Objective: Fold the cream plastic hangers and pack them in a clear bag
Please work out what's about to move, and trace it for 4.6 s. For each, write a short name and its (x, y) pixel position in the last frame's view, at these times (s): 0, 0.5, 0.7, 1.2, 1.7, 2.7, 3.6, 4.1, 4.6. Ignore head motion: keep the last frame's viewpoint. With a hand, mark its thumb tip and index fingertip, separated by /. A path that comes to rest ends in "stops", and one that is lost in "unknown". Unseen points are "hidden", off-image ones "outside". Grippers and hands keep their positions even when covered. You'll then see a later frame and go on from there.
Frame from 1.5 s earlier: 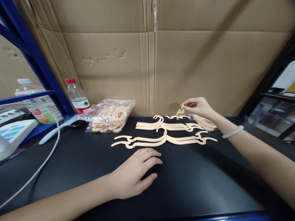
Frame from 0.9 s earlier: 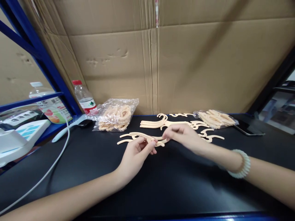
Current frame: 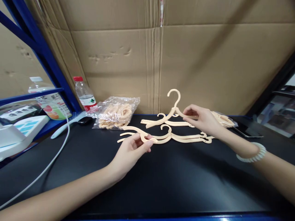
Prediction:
cream plastic hanger end piece: (141, 134) (136, 130) (136, 131) (141, 131) (141, 132) (130, 137) (131, 147) (127, 146) (129, 138)
cream plastic hanger: (174, 111) (185, 124) (186, 128) (192, 132) (193, 134) (190, 133) (175, 139) (172, 137) (173, 135)
left hand: (155, 141)/(152, 142) (148, 135)/(146, 138) (147, 135)/(146, 140) (147, 138)/(147, 141) (150, 140)/(148, 141) (149, 138)/(142, 140) (165, 181)/(170, 162) (164, 177)/(166, 151) (164, 170)/(161, 142)
right hand: (183, 118)/(184, 116) (192, 133)/(188, 128) (190, 135)/(189, 133) (191, 136)/(193, 136) (191, 139)/(193, 137) (190, 141)/(192, 137) (180, 142)/(177, 139) (181, 143)/(177, 143) (180, 143)/(179, 130)

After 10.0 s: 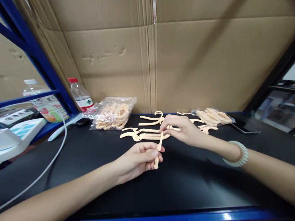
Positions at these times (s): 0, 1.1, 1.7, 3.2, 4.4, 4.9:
cream plastic hanger end piece: (159, 147) (145, 139) (138, 135) (133, 135) (126, 151) (127, 144)
cream plastic hanger: (161, 121) (161, 119) (172, 103) (185, 135) (169, 132) (169, 133)
left hand: (161, 152)/(163, 152) (157, 149)/(153, 143) (150, 144)/(146, 141) (143, 144)/(136, 142) (154, 180)/(161, 178) (158, 175)/(163, 157)
right hand: (164, 128)/(161, 131) (170, 121)/(172, 121) (180, 113)/(176, 107) (190, 139)/(185, 139) (181, 142)/(175, 141) (180, 139)/(174, 139)

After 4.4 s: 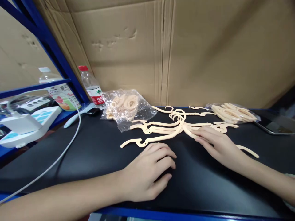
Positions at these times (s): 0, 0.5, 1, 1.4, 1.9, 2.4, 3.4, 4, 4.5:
cream plastic hanger end piece: (137, 142) (138, 136) (143, 137) (143, 137) (143, 137) (140, 136) (141, 130) stops
clear bag of cream hanger hooks: (125, 108) (125, 108) (134, 108) (133, 109) (122, 104) stops
left hand: (168, 175)/(176, 174) (172, 170)/(176, 152) (135, 111)/(128, 100) (119, 105)/(120, 100) (98, 98)/(100, 96) (159, 153)/(163, 143) (159, 155)/(163, 148) (158, 154)/(164, 155) (162, 160)/(170, 164)
right hand: (197, 137)/(190, 136) (194, 134)/(188, 134) (199, 137)/(195, 138) (203, 139)/(201, 139) (200, 137)/(198, 137) (200, 137)/(199, 138) (205, 133)/(202, 133) (214, 122)/(212, 126) (206, 103)/(202, 105)

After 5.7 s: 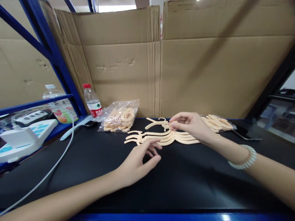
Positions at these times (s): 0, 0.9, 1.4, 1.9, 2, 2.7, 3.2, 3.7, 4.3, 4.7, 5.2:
cream plastic hanger end piece: (162, 124) (140, 133) (139, 132) (140, 133) (140, 134) (145, 142) (142, 139) (143, 139) (147, 140) (147, 140) (145, 139)
cream plastic hanger: (165, 123) (165, 120) (172, 122) (183, 125) (181, 130) (186, 136) (192, 140) (192, 145) (192, 146) (192, 147) (191, 149)
left hand: (158, 155)/(162, 141) (148, 136)/(146, 140) (149, 137)/(145, 141) (151, 138)/(147, 139) (152, 139)/(149, 139) (158, 147)/(157, 149) (152, 144)/(151, 146) (154, 148)/(150, 150) stops
right hand: (171, 124)/(170, 123) (176, 122)/(175, 123) (192, 125)/(189, 126) (195, 134)/(191, 128) (194, 136)/(187, 128) (185, 143)/(183, 143) (189, 143)/(192, 152) (190, 148)/(190, 156) (190, 149)/(191, 158) (190, 149)/(192, 158) (190, 151)/(192, 161)

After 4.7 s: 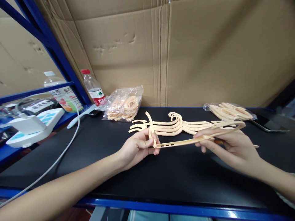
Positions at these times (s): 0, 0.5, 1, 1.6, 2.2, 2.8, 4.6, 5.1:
cream plastic hanger end piece: (152, 130) (149, 129) (140, 129) (148, 135) (144, 128) (142, 132) (140, 127) (140, 127)
cream plastic hanger: (206, 138) (205, 140) (206, 140) (200, 126) (187, 129) (185, 129) (181, 123) (181, 123)
left hand: (158, 140)/(154, 140) (160, 140)/(152, 141) (158, 137)/(152, 137) (170, 169)/(174, 173) (174, 176)/(175, 149) (174, 172)/(176, 144) (176, 148)/(167, 126) (175, 148)/(168, 127)
right hand: (203, 140)/(205, 151) (203, 143)/(205, 154) (201, 143)/(201, 152) (195, 127)/(195, 129) (184, 131)/(189, 130) (184, 133)/(182, 121) unknown

